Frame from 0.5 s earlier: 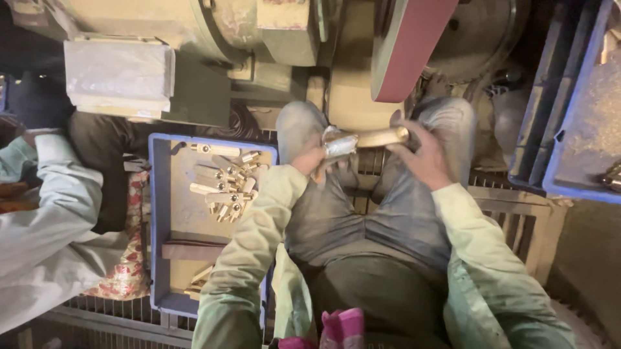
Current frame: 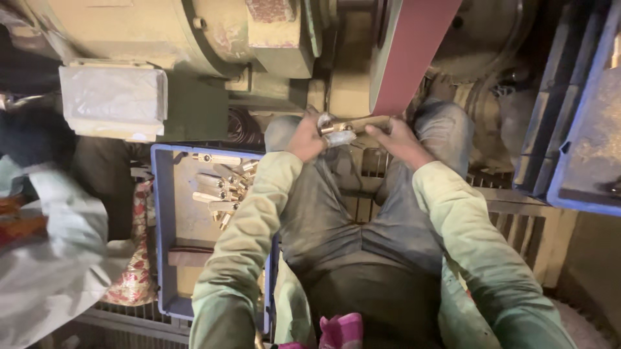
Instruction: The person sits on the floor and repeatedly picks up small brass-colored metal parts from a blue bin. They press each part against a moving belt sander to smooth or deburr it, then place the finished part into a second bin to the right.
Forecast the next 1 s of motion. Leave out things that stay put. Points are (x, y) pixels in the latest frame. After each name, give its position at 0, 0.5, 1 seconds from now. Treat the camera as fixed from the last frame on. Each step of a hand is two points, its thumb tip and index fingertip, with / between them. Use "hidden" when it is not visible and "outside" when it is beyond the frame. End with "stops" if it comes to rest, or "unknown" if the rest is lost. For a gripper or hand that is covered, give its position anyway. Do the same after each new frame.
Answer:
left hand: (338, 138)/(336, 125) (335, 130)/(339, 109) (334, 133)/(342, 115)
right hand: (368, 129)/(367, 125) (373, 121)/(372, 117) (376, 119)/(374, 113)

